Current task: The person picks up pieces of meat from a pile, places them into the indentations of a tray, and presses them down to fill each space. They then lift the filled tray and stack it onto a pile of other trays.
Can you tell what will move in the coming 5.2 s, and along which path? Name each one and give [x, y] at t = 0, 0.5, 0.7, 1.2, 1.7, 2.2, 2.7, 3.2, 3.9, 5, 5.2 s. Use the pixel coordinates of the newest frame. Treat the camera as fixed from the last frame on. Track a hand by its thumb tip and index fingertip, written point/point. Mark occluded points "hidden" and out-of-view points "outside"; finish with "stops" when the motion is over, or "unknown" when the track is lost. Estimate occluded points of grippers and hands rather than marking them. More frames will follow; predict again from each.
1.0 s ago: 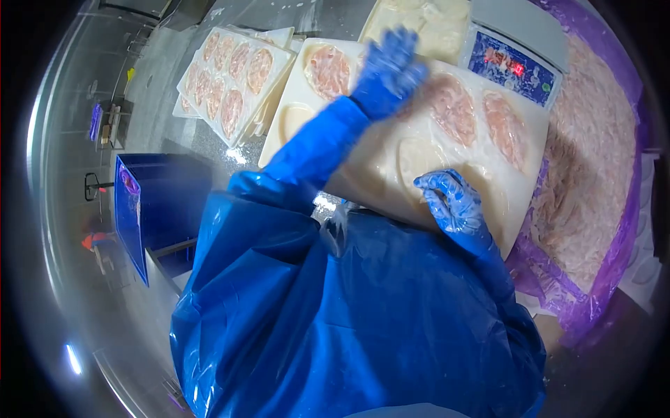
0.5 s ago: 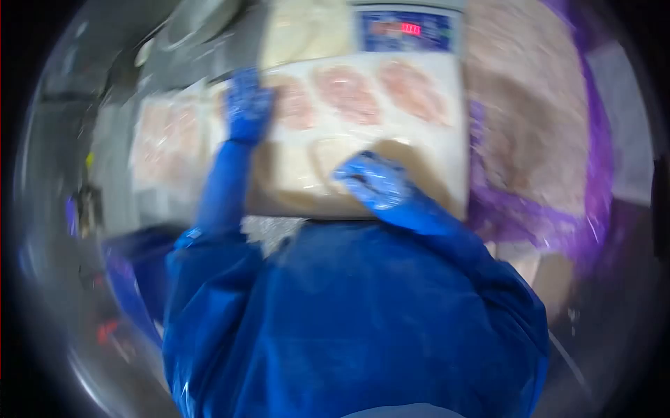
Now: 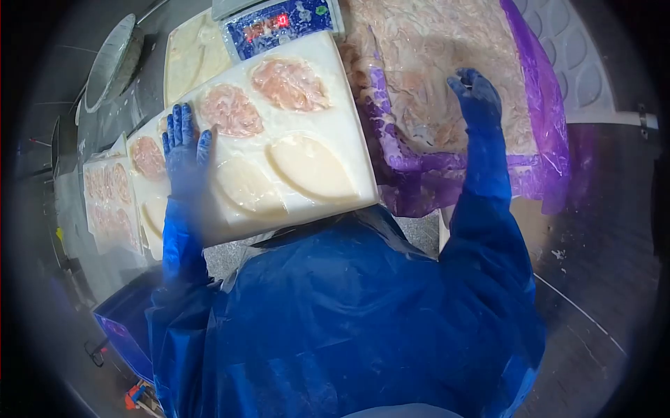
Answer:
pale pink meat piece: hidden hidden [315, 136] [304, 163] [314, 161] stops
dark pink meat piece: hidden hidden hidden hidden hidden hidden [419, 111] [240, 178] [252, 185] stops
left hand: [208, 133]/[186, 106] [204, 132]/[185, 109] [203, 141]/[187, 119] [287, 197]/[292, 167] [334, 231]/[328, 175] [306, 220]/[294, 173] [199, 227]/[183, 191] [203, 206]/[203, 181] [231, 223]/[230, 192] [222, 239]/[214, 203] [181, 245]/[173, 215]
right hand: [446, 82]/[453, 77] [447, 85]/[444, 69] [337, 161]/[323, 138] [326, 191]/[310, 162] [374, 176]/[366, 154] [407, 115]/[405, 103] [405, 107]/[403, 92] [220, 132]/[207, 122] [295, 226]/[273, 216] [438, 119]/[443, 110] [438, 118]/[439, 110]

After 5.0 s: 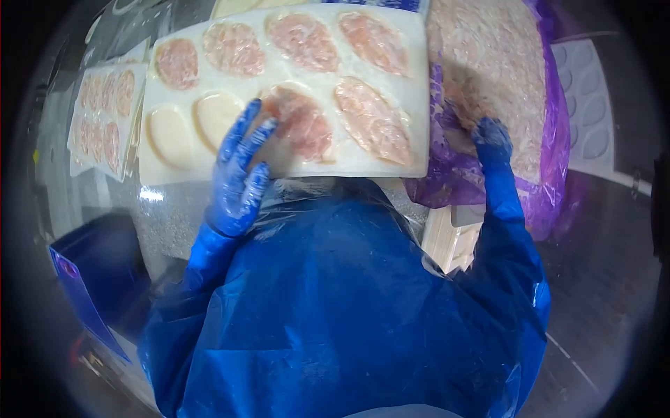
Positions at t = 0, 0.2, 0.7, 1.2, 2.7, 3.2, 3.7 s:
peach-pink meat piece: hidden hidden [484, 99] [169, 154] [176, 130] [200, 140] [200, 140]
left hand: [267, 164]/[272, 120] [203, 160]/[203, 121] [160, 159]/[160, 126] [191, 149]/[196, 123] [200, 95]/[197, 75] [242, 123]/[252, 80] [306, 183]/[319, 146]
right hand: [472, 127]/[478, 121] [475, 126]/[477, 119] [485, 98]/[485, 92] [245, 137]/[227, 123] [246, 182]/[224, 159] [330, 157]/[321, 137] [329, 93]/[312, 73]

